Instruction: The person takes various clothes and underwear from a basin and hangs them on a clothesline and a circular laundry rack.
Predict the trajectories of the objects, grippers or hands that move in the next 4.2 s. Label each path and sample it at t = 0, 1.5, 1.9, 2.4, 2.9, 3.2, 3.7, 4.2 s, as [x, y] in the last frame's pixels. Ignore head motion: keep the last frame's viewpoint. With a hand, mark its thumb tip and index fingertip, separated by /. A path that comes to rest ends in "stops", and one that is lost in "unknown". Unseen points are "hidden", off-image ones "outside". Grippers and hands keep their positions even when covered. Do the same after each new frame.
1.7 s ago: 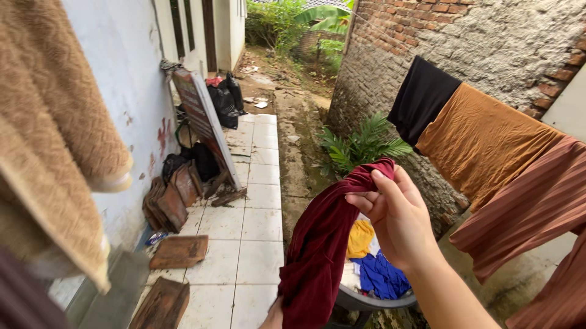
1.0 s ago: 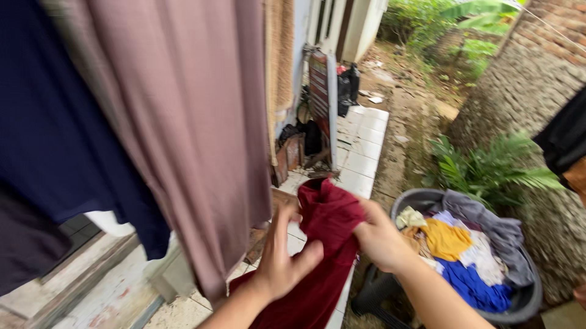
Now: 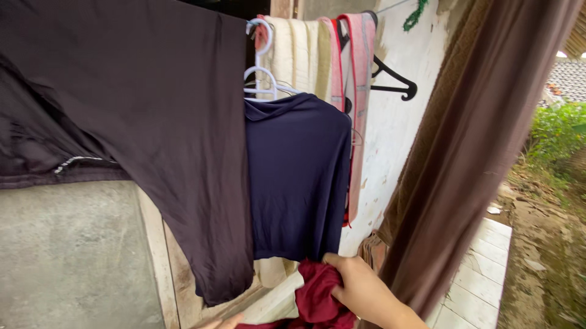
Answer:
maroon shirt: [316, 302] [276, 255] [238, 260] [205, 232] [234, 199] [238, 191] [261, 177] [313, 187]
thin wire hanger: [348, 133] [348, 133] [348, 133] [306, 122] [271, 86] [270, 85] [282, 66] [294, 61]
left hand: [236, 328]/[239, 315] [207, 228]/[232, 208] [226, 236]/[244, 219] [191, 192]/[210, 171] [217, 144]/[235, 122] [226, 133]/[243, 112] [260, 119]/[280, 104] [311, 137]/[326, 124]
right hand: [337, 285]/[321, 265] [336, 215]/[323, 202] [312, 97]/[305, 100] [285, 111]/[282, 114] [281, 79]/[279, 79] [293, 93]/[290, 94] [296, 73]/[295, 72] [298, 63]/[296, 63]

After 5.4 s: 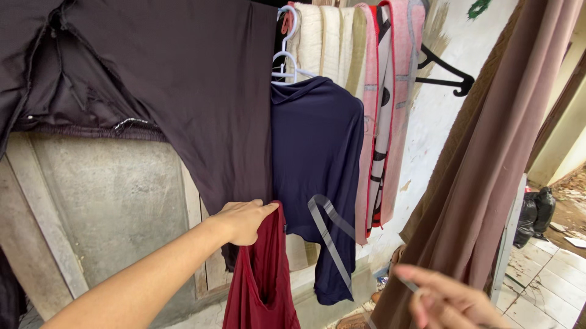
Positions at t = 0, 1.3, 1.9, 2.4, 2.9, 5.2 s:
maroon shirt: [261, 283] [145, 327] outside [137, 278] [65, 238] hidden
thin wire hanger: [353, 274] [159, 270] [115, 265] [99, 161] outside hidden
left hand: [247, 232]/[277, 202] [101, 258]/[130, 225] [47, 277]/[88, 239] outside outside outside
right hand: [418, 294]/[396, 261] outside [193, 264]/[203, 237] [240, 169]/[244, 173] [143, 103]/[151, 110] unknown

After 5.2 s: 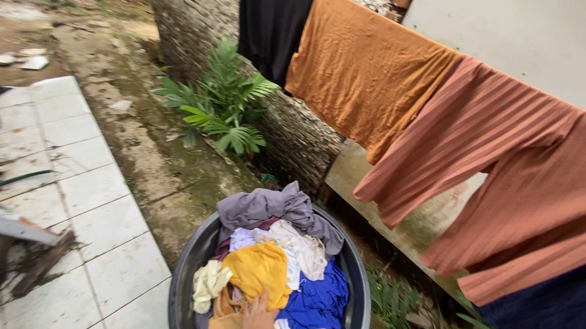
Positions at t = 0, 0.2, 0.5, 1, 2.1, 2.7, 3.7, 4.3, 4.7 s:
small yellow shirt: [258, 271] [261, 267] [334, 310] outside outside outside hidden hidden hidden
left hand: [277, 319]/[280, 306] [279, 304]/[279, 296] [328, 294]/[337, 288] outside outside unknown

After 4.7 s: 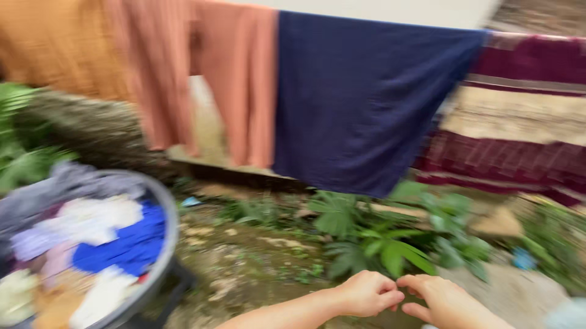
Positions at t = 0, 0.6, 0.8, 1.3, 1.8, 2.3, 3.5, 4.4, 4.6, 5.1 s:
white ribbed garment: [103, 294] [103, 294] [92, 306] [109, 263] [144, 234] [309, 257] outside outside outside outside
tan baby bonnet: [60, 302] [60, 302] [60, 302] [60, 302] [84, 294] [255, 256] outside outside outside outside
left hand: [401, 300]/[392, 307] outside [131, 310]/[137, 309] [119, 313]/[122, 302] [116, 279]/[113, 273] [275, 251]/[278, 260] outside outside outside outside
right hand: [405, 312]/[395, 285] [142, 297]/[141, 282] [145, 307]/[141, 286] [158, 257]/[165, 242] [196, 235]/[198, 232] [333, 266]/[337, 251] outside outside outside outside

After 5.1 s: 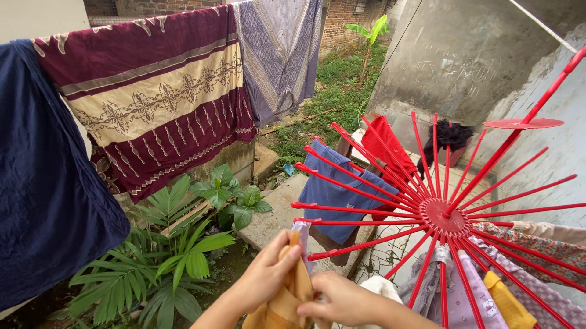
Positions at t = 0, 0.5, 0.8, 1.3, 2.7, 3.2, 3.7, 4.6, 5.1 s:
tan baby bonnet: [284, 297] [289, 281] [347, 258] [355, 254] [351, 263] hidden hidden hidden hidden
red circular laundry rack: [444, 218] [444, 218] [444, 218] [433, 211] [454, 222] hidden hidden hidden hidden
left hand: [300, 251]/[303, 248] [293, 244]/[291, 228] [325, 279]/[324, 247] [321, 269]/[322, 259] [319, 280]/[307, 276] outside outside outside outside
right hand: [302, 312]/[303, 299] [310, 291]/[302, 259] [364, 239]/[366, 215] [356, 265]/[348, 249] [323, 283]/[309, 261] outside outside outside unknown

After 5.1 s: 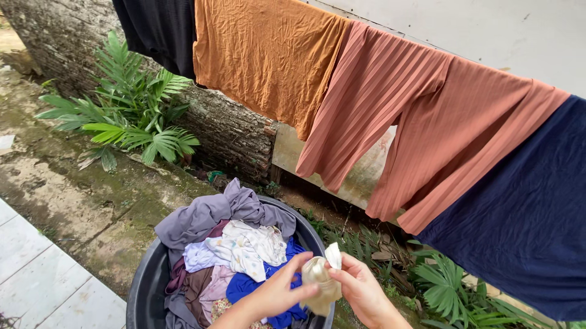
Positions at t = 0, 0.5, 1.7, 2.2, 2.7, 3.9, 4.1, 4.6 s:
pale yellow underwear: [320, 279] [298, 271] [310, 281] [317, 284] [314, 291] [344, 277] [365, 309] outside
white printed garment: [240, 253] [240, 253] [240, 253] [247, 242] [296, 271] [265, 278] hidden hidden
white printed garment: [266, 242] [266, 242] [266, 242] [266, 242] [266, 242] [248, 227] [280, 250] outside
left hand: [311, 289]/[311, 265] [272, 240]/[275, 233] [272, 262]/[274, 251] [259, 246]/[260, 234] [273, 281]/[282, 276] [274, 250]/[276, 247] [295, 267]/[300, 260] outside
right hand: [333, 269]/[326, 260] [354, 267]/[346, 268] [347, 266]/[344, 254] [339, 274]/[333, 265] [325, 260]/[323, 265] [368, 293]/[362, 280] [402, 322]/[406, 297] outside

